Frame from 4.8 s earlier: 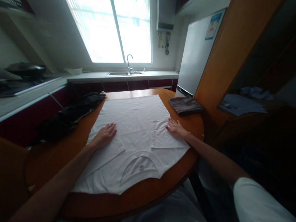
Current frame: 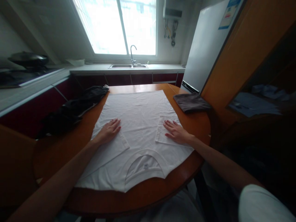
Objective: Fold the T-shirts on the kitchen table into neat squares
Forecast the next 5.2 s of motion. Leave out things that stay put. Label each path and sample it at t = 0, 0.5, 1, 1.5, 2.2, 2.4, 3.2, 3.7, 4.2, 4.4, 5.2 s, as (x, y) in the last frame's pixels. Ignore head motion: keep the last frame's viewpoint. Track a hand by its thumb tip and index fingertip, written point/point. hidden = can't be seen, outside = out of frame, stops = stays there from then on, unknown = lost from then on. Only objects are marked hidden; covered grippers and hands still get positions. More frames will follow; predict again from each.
white T-shirt: (138, 122) (138, 122) (138, 122) (138, 122) (138, 122) (138, 122) (138, 122) (138, 122) (139, 131) stops
left hand: (119, 127)/(119, 121) (119, 127)/(119, 121) (120, 127)/(120, 121) (120, 128)/(120, 121) (120, 128)/(120, 122) (120, 127)/(121, 121) (105, 166)/(108, 151) (101, 189)/(108, 167) (91, 192)/(102, 183) (80, 191)/(98, 178) (71, 192)/(85, 184)
right hand: (165, 132)/(163, 122) (169, 122)/(170, 115) (170, 122)/(171, 116) (171, 123)/(171, 117) (171, 123)/(171, 117) (171, 123)/(171, 117) (168, 130)/(165, 122) (174, 150)/(168, 141) (178, 167)/(174, 165) (185, 158)/(175, 162) (193, 152)/(187, 151)

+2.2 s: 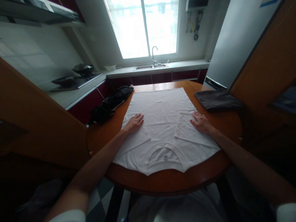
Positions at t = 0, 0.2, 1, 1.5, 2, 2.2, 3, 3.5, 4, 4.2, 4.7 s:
white T-shirt: (161, 119) (161, 119) (161, 119) (161, 119) (161, 122) (161, 123) (161, 123) (163, 132) (163, 123) (162, 123) (162, 116)
left hand: (143, 121)/(143, 116) (143, 120)/(143, 115) (132, 150)/(134, 138) (129, 167)/(134, 150) (123, 166)/(130, 162) (115, 163)/(128, 157) (110, 163)/(119, 160) (107, 169)/(112, 167) (122, 128)/(122, 127) (126, 130)/(126, 130) (126, 112)/(125, 113)
right hand: (191, 120)/(191, 114) (191, 120)/(191, 114) (188, 126)/(185, 118) (194, 147)/(188, 137) (198, 163)/(194, 160) (206, 156)/(195, 158) (216, 151)/(209, 150) (225, 152)/(222, 153) (200, 117)/(201, 117) (197, 120)/(197, 121) (192, 102)/(193, 102)

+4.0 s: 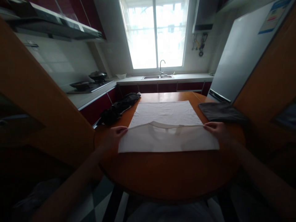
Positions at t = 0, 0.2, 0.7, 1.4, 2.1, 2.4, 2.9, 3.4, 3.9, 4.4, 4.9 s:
white T-shirt: (166, 129) (166, 130) (166, 122) stops
left hand: (129, 130)/(128, 130) (132, 133)/(131, 133) (133, 117)/(132, 117) (135, 119)/(134, 119) (160, 122)/(159, 118) (163, 124)/(162, 118) (165, 126)/(164, 120) (158, 122)/(156, 117) (166, 128)/(164, 121) stops
right hand: (203, 126)/(204, 127) (200, 129)/(200, 130) (195, 112)/(196, 112) (194, 116)/(194, 117) (169, 124)/(171, 118) (169, 123)/(171, 118) (177, 121)/(180, 117) (179, 120)/(180, 115) (170, 127)/(172, 120) (177, 122)/(180, 117) (185, 120)/(185, 117)

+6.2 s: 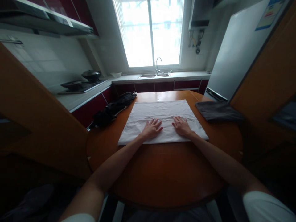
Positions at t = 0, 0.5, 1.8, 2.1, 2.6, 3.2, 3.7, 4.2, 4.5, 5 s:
white T-shirt: (162, 123) (162, 123) (162, 123) (162, 123) (163, 124) (162, 128) (163, 151) (162, 140) (162, 137) (161, 131)
left hand: (162, 128)/(161, 122) (164, 131)/(163, 124) (133, 137)/(134, 130) (126, 146)/(129, 137) (119, 145)/(126, 143) (116, 146)/(121, 145) (84, 179)/(89, 181) (115, 124)/(117, 122) (127, 125)/(126, 125) (128, 119)/(128, 120)
right hand: (173, 123)/(173, 118) (168, 128)/(166, 123) (192, 134)/(190, 127) (199, 139)/(195, 131) (205, 140)/(201, 140) (210, 143)/(206, 142) unknown

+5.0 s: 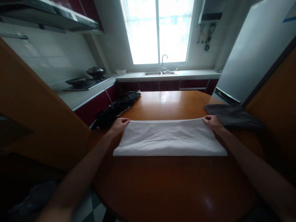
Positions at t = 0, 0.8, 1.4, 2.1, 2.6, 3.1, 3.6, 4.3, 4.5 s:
left hand: (132, 121)/(131, 121) (157, 124)/(158, 117) (171, 131)/(170, 124) (155, 123)/(155, 117) (166, 130)/(166, 122) (167, 131)/(166, 124) stops
right hand: (202, 119)/(201, 120) (181, 121)/(181, 115) (171, 130)/(171, 122) (188, 121)/(190, 115) (180, 124)/(182, 117) (176, 128)/(179, 120) (196, 118)/(197, 118) (203, 125)/(204, 124) (200, 119)/(197, 114)

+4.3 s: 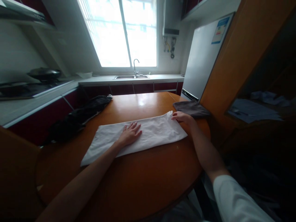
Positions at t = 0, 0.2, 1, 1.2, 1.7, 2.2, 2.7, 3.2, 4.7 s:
white T-shirt: (138, 134) (138, 134) (133, 137) (132, 137) (125, 135) (116, 141) stops
left hand: (141, 131)/(140, 125) (141, 131)/(141, 125) (148, 129)/(148, 122) (147, 129)/(147, 121) (119, 119)/(120, 111) (104, 138)/(103, 129) (101, 141)/(102, 131) (98, 137)/(100, 129) (111, 132)/(110, 126)
right hand: (170, 120)/(171, 119) (167, 115)/(165, 111) (153, 123)/(152, 118) (158, 120)/(156, 117) (148, 126)/(144, 127) (135, 156)/(127, 148) (136, 149)/(127, 149) (135, 153)/(125, 153) (121, 145)/(121, 134)

